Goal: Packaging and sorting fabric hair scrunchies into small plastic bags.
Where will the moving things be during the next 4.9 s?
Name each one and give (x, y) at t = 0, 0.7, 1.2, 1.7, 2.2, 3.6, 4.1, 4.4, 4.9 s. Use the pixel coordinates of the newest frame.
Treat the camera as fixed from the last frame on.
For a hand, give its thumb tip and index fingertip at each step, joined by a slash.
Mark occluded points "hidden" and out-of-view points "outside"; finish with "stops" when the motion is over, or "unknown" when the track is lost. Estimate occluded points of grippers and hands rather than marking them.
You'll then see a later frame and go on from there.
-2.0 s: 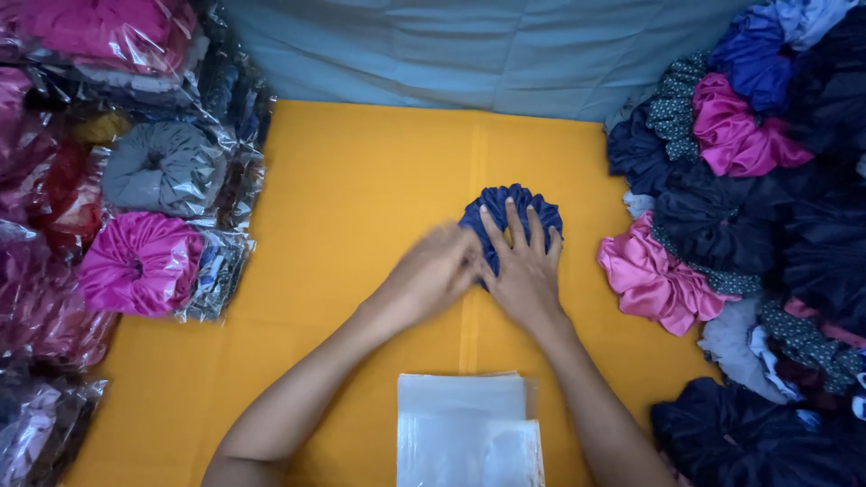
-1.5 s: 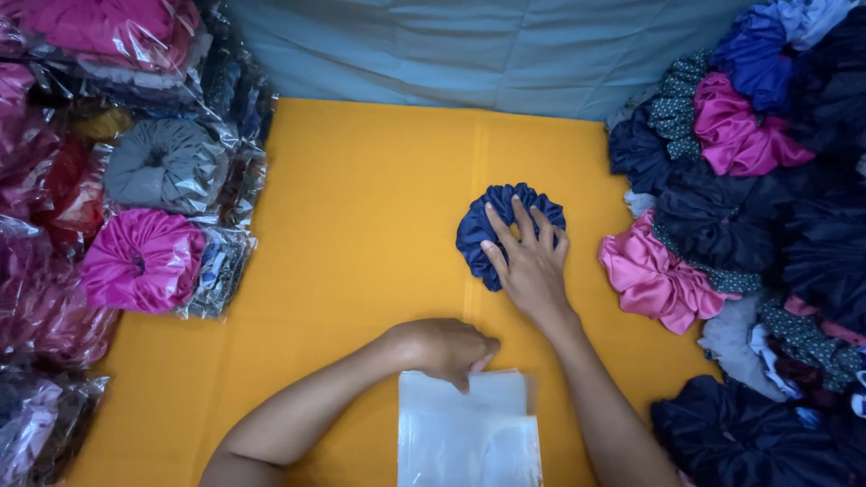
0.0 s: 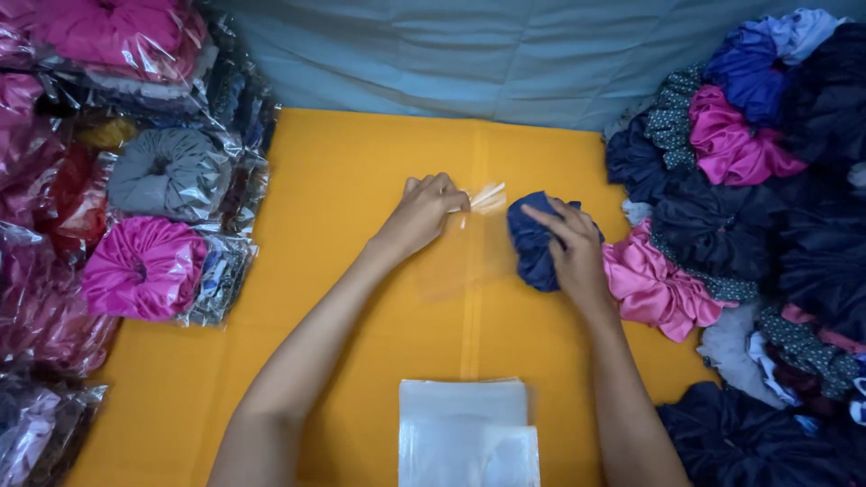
navy blue satin scrunchie: (545, 241) (550, 250) (526, 280) (520, 297) (516, 288) (502, 256) (494, 256) stops
small clear plastic bag: (464, 243) (482, 215) (485, 208) (489, 204) (495, 208) (507, 195) (498, 199) (503, 199) (494, 206)
left hand: (445, 208)/(462, 214) (487, 259)/(487, 247) (484, 245)/(483, 241) (482, 257)/(498, 241) (482, 253)/(502, 242) (482, 238)/(471, 230) (474, 237)/(458, 222) (475, 246)/(459, 220) (467, 241)/(450, 220)
right hand: (553, 239)/(523, 208) (553, 245)/(537, 213) (530, 281)/(504, 264) (520, 296)/(492, 284) (517, 285)/(495, 269) (514, 244)/(520, 225) (502, 244)/(510, 229) (503, 242)/(516, 229) (497, 239)/(498, 230)

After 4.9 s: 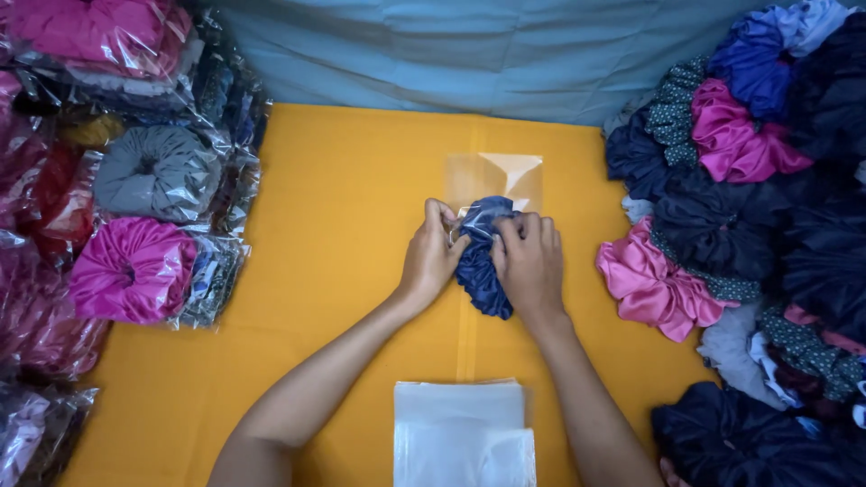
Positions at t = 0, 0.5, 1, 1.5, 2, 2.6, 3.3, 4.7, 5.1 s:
navy blue satin scrunchie: (489, 256) (489, 258) (493, 260) (499, 253) (498, 252) (496, 242) (503, 229) (492, 214) (492, 216)
left hand: (466, 240)/(449, 219) (472, 241)/(451, 212) (480, 247)/(462, 215) (466, 235)/(460, 212) (481, 251)/(468, 221) (474, 234)/(454, 215) (469, 238)/(458, 218) (473, 239)/(464, 213) (473, 245)/(481, 205)
right hand: (497, 239)/(497, 229) (484, 230)/(499, 239) (480, 228)/(496, 235) (515, 245)/(521, 217) (520, 247)/(538, 222) (534, 259)/(539, 214) (534, 226)/(546, 205) (540, 232)/(538, 209) (540, 235)/(543, 213)

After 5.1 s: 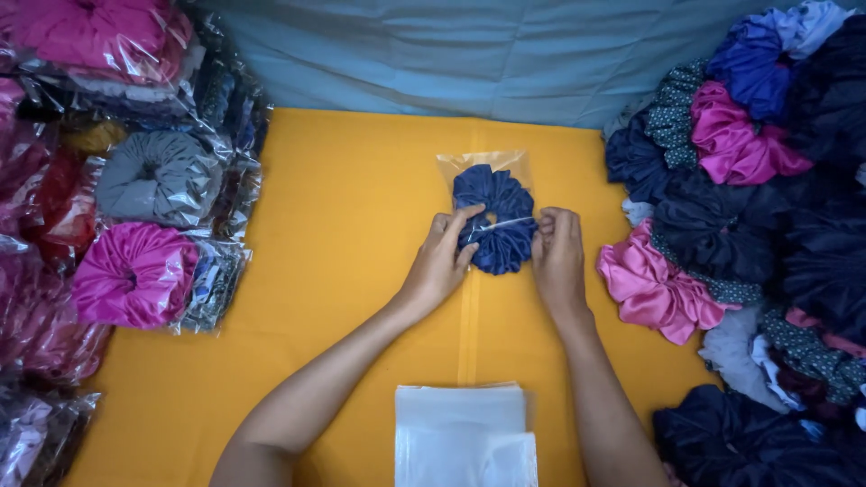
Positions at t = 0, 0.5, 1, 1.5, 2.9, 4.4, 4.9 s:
navy blue satin scrunchie: (492, 219) (493, 223) (493, 222) (495, 217) (509, 220) (498, 200) (499, 199)
left hand: (474, 248)/(482, 208) (481, 244)/(481, 215) (478, 240)/(484, 219) (472, 242)/(487, 222) (484, 323)/(494, 285) (503, 315)/(498, 276) (501, 315)/(497, 277)
right hand: (541, 238)/(543, 216) (539, 221)/(538, 221) (506, 239)/(521, 222) (487, 261)/(490, 224) (499, 259)/(496, 213) (491, 234)/(476, 193) (489, 234)/(479, 193)

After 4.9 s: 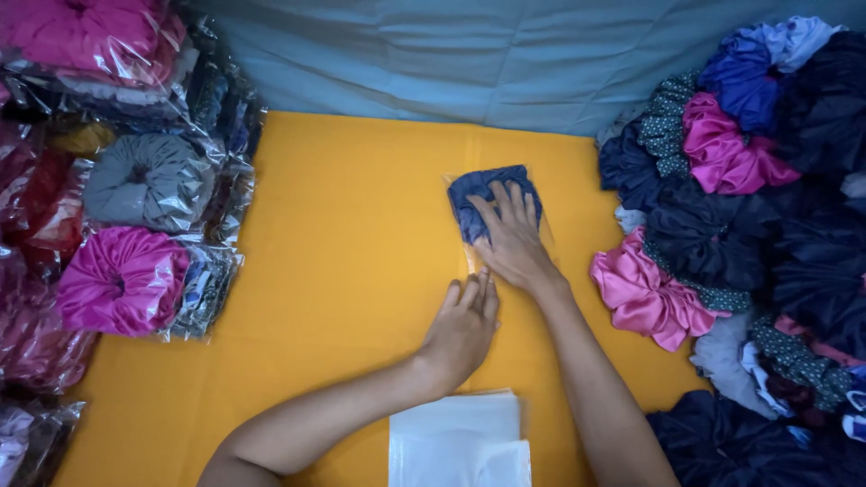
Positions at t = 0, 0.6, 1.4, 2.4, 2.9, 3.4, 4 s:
left hand: (496, 321)/(492, 283) (498, 326)/(490, 293) (508, 194)/(525, 193) (513, 223)/(533, 203) (520, 242)/(534, 211) (511, 229)/(534, 216) (511, 236)/(535, 222)
right hand: (484, 240)/(474, 200) (484, 244)/(473, 199) (492, 248)/(478, 220) (480, 266)/(481, 244) (481, 269)/(484, 248) (493, 283)/(480, 251) (554, 242)/(556, 241)

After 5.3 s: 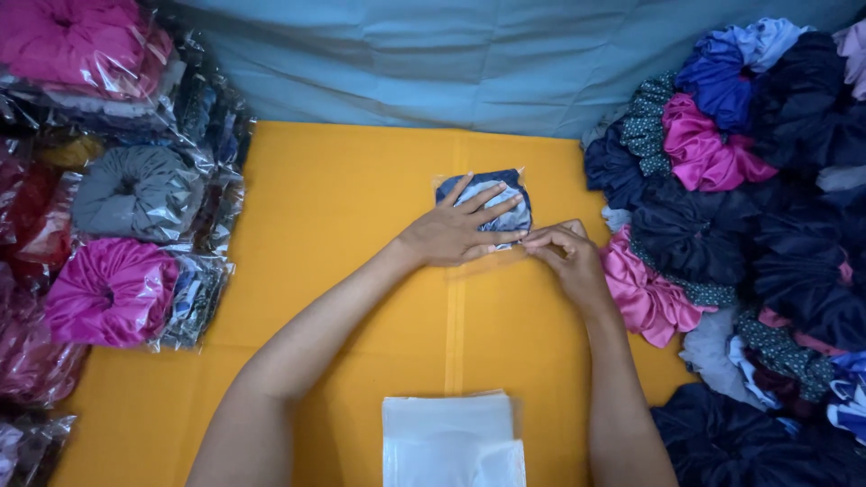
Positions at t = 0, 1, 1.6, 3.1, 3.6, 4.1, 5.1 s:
navy blue satin scrunchie: (484, 210) (483, 210) (482, 211) (481, 229) (479, 239) stops
small clear plastic bag: (486, 216) (483, 212) (482, 212) (481, 229) (479, 239) stops
left hand: (491, 247)/(519, 238) (453, 250)/(449, 247) (444, 238)/(443, 235) (438, 202)/(430, 191) (468, 219)/(463, 192) (479, 234)/(469, 196) (480, 236)/(467, 198)
right hand: (524, 252)/(527, 247) (525, 239)/(527, 234) (530, 238)/(527, 230) (517, 204)/(522, 209) (509, 216)/(518, 213) (507, 217)/(517, 212) (489, 242)/(493, 202)

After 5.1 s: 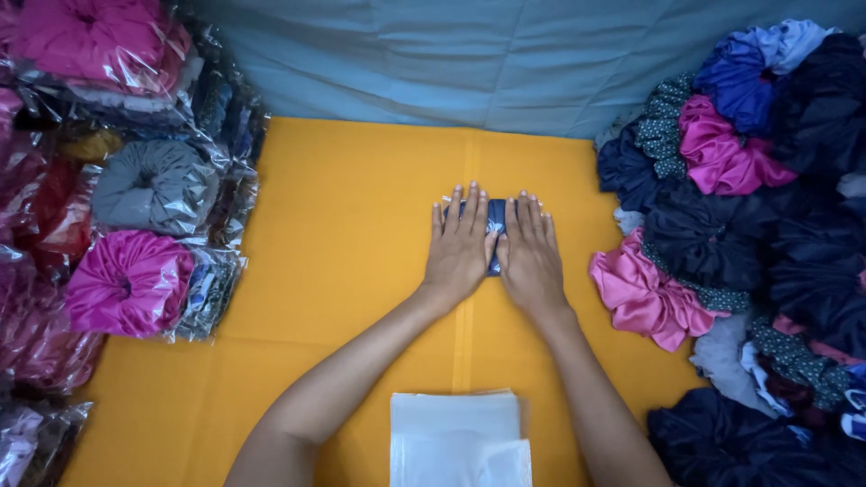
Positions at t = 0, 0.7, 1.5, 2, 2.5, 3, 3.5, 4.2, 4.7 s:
navy blue satin scrunchie: (492, 237) (492, 238) (492, 239) (492, 238) (492, 238) (493, 240) (484, 248) (356, 266) (110, 282)
small clear plastic bag: (492, 237) (492, 238) (492, 239) (492, 238) (492, 238) (493, 240) (484, 248) (356, 266) (110, 282)
left hand: (495, 234)/(484, 195) (493, 235)/(483, 197) (492, 234)/(482, 198) (492, 235)/(480, 198) (491, 236)/(481, 197) (463, 228)/(471, 217) (462, 243)/(444, 212) (326, 252)/(295, 223) (70, 260)/(65, 241)
right hand: (504, 240)/(510, 200) (502, 242)/(508, 202) (501, 242)/(507, 204) (500, 244)/(507, 205) (500, 243)/(508, 203) (521, 240)/(515, 204) (505, 248)/(516, 208) (404, 258)/(402, 215) (165, 271)/(157, 218)

